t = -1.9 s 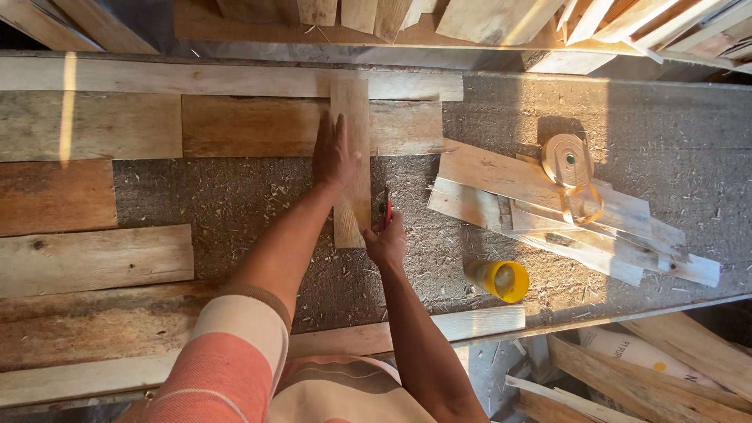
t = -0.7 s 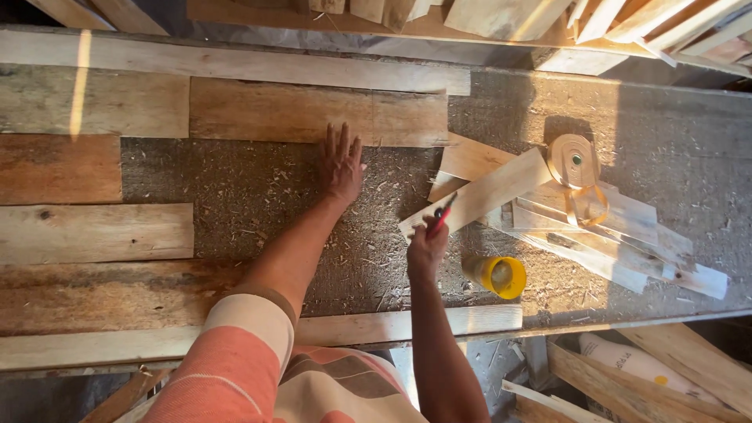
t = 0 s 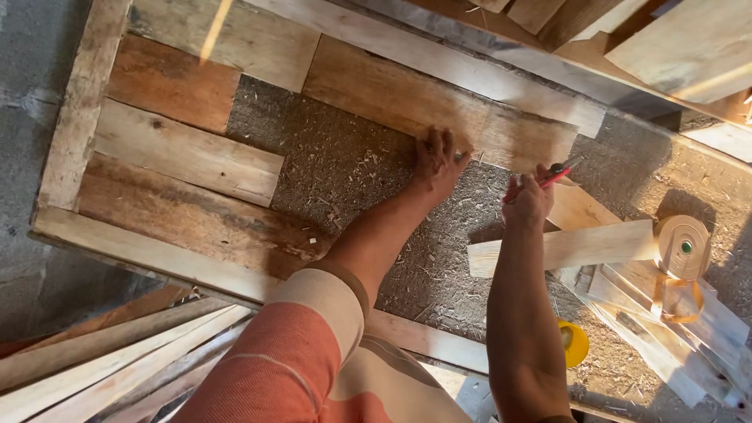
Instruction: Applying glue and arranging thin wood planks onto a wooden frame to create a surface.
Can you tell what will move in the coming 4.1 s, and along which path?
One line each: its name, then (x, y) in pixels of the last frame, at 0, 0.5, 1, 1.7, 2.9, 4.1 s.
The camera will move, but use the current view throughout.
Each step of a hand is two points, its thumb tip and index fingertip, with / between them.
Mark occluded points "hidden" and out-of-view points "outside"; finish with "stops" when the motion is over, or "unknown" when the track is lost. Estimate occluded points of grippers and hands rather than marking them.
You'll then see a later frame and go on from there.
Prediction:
red utility knife: (555, 177) (576, 195) (512, 274) (437, 264) (423, 235) (441, 271)
short rectangular wood piece: (526, 143) (555, 159) (463, 241) (385, 228) (381, 222) (388, 222)
left hand: (451, 176)/(470, 146) (449, 184)/(470, 148) (432, 228)/(436, 220) (398, 227)/(414, 213) (407, 220)/(427, 205) (401, 216)/(430, 200)
right hand: (526, 174)/(540, 164) (537, 196)/(561, 182) (487, 270)/(498, 252) (433, 269)/(441, 247) (421, 251)/(431, 229) (431, 276)/(437, 262)

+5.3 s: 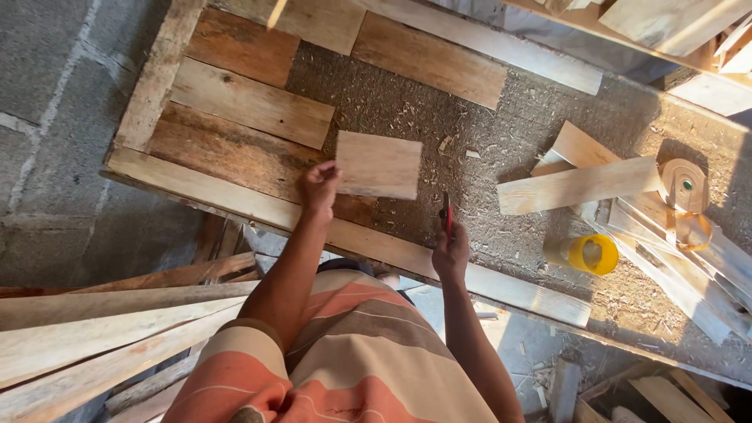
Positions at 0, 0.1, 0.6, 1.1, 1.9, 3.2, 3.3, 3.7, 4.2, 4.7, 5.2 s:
red utility knife: (448, 219) (440, 222) (422, 219) (424, 201) stops
short rectangular wood piece: (378, 166) (353, 158) (312, 88) (307, 84) (306, 80) (315, 85) (314, 85) (315, 86) (314, 83) stops
left hand: (340, 171)/(337, 165) (317, 163)/(313, 157) (279, 90)/(275, 85) (275, 83)/(276, 77) (271, 91)/(271, 77) (280, 93)/(278, 83) (279, 99)/(281, 83) (279, 102)/(284, 79) (278, 98)/(283, 75) stops
right hand: (444, 231)/(446, 222) (437, 236)/(440, 228) (420, 235)/(424, 229) (424, 216)/(433, 217) (348, 137)/(356, 122) (341, 132)/(348, 121) (342, 132)/(348, 121) (342, 138)/(348, 122) (342, 138)/(348, 119) (341, 140)/(348, 119) (359, 145)/(368, 128)

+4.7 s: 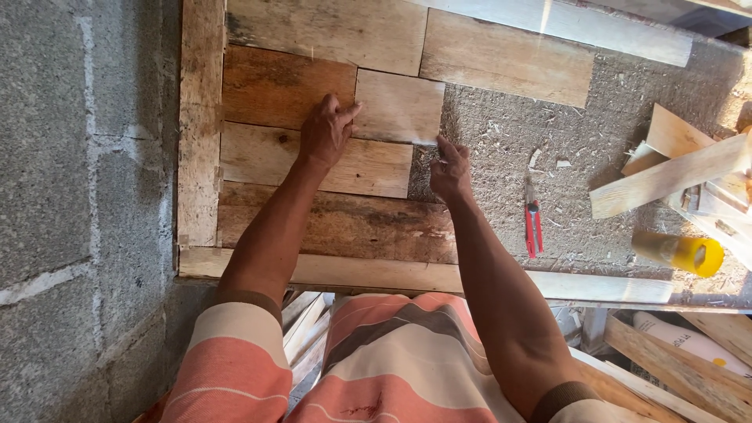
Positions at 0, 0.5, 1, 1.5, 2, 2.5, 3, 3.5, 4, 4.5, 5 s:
red utility knife: (532, 223) (532, 223) (537, 226) (568, 229) outside outside outside outside outside outside outside
short rectangular wood piece: (398, 107) (402, 108) (428, 97) stops
left hand: (355, 130)/(362, 103) (356, 125)/(361, 104) (356, 119)/(336, 80) (442, 198)/(436, 194) (582, 245)/(564, 243) (632, 270)/(617, 268) (741, 252)/(736, 247) (743, 241)/outside (739, 229)/(748, 214) outside (732, 214)/(733, 211)
right hand: (434, 165)/(437, 138) (456, 168)/(462, 145) (532, 238)/(543, 228) (559, 241)/(562, 239) outside/(747, 280) (740, 214)/outside outside outside (727, 215)/(732, 220) (750, 220)/outside (746, 218)/outside

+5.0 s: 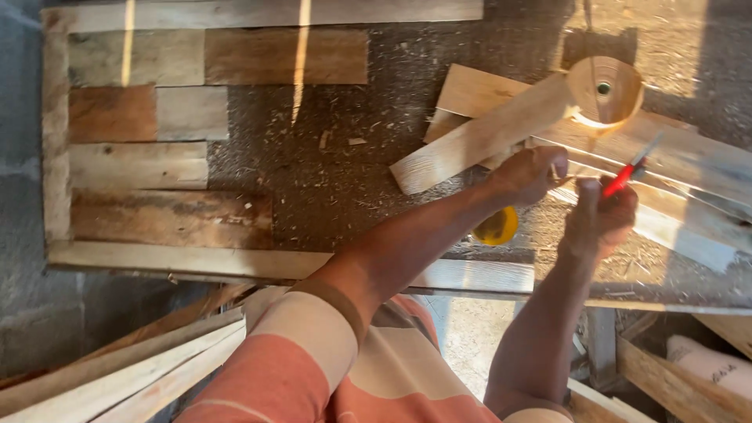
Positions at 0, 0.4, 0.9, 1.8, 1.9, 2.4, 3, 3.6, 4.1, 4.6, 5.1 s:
red utility knife: (623, 176) (611, 214) (576, 216) (580, 228) (563, 225) (577, 253) (559, 262) stops
roll of brown paper tape: (603, 88) (605, 91) (607, 90) (619, 96) (617, 98) (612, 93) stops
short strip of brown paper tape: hidden hidden hidden hidden (521, 165) (498, 210) (492, 230) (499, 225) (489, 207) (489, 193) hidden
left hand: (559, 180)/(559, 175) (553, 184)/(560, 183) (532, 191)/(555, 182) (526, 168)/(554, 143) (515, 169)/(544, 125) (505, 190)/(506, 182) (499, 221)/(494, 222) (499, 207)/(501, 203) (488, 188)/(472, 168) (499, 202)/(446, 182) (494, 193)/(453, 182)
right hand: (587, 183)/(600, 183) (593, 226)/(608, 222) (585, 225)/(579, 219) (586, 235)/(575, 241) (570, 238)/(566, 243) (560, 218)/(553, 211) (498, 225)/(493, 234) (511, 243)/(504, 229) (503, 212)/(513, 215) (510, 212)/(511, 217) (533, 228)/(545, 235)

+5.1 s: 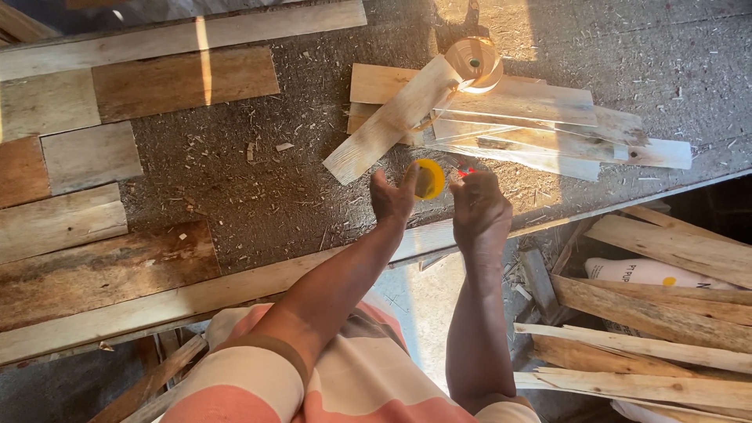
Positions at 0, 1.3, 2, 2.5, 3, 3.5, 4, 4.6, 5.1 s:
red utility knife: (465, 174) (465, 174) (465, 174) (465, 174) (465, 174) (472, 191) (469, 175) (389, 187) outside
short strip of brown paper tape: hidden (421, 178) (412, 166) (415, 186) (410, 187) (343, 223) (229, 273) (100, 255) (62, 242)
left hand: (416, 169)/(379, 172) (417, 175)/(414, 153) (399, 162)/(397, 164) (407, 183)/(402, 185) (401, 185)/(396, 187) (340, 216)/(337, 218) (211, 264)/(204, 266) (95, 254)/(101, 250) (54, 245)/(48, 240)
right hand: (455, 180)/(466, 182) (425, 211)/(421, 179) (420, 204)/(443, 168) (418, 218)/(415, 186) (426, 219)/(423, 185) (480, 197)/(485, 179) (487, 179)/(496, 170) (418, 180)/(421, 179) (55, 232)/(55, 220)

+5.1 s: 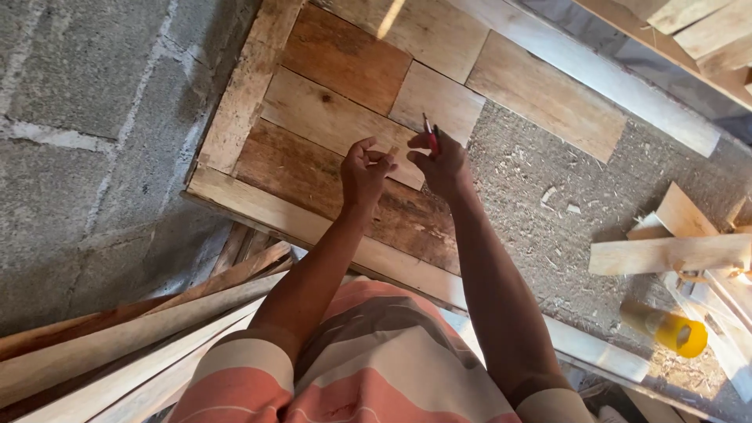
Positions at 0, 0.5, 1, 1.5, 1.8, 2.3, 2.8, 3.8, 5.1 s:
red utility knife: (431, 137) (403, 108) (395, 104) (394, 105) (405, 98) (402, 99) (413, 121) (408, 130) (513, 175)
short strip of brown paper tape: (391, 155) (381, 138) (392, 134) (393, 136) (394, 135) (389, 131) (389, 139) (391, 139) (425, 130)
left hand: (390, 155)/(377, 141) (390, 136)/(378, 130) (391, 127)/(376, 133) (389, 128)/(374, 133) (387, 131)/(373, 133) (384, 130)/(375, 131) (386, 137)/(373, 131) (384, 138)/(373, 130) (424, 128)/(414, 109)
right hand: (413, 154)/(418, 144) (395, 125)/(400, 125) (396, 110)/(401, 112) (396, 109)/(401, 113) (405, 109)/(410, 110) (400, 118)/(408, 108) (418, 133)/(418, 124) (415, 142)/(412, 135) (434, 126)/(433, 127)

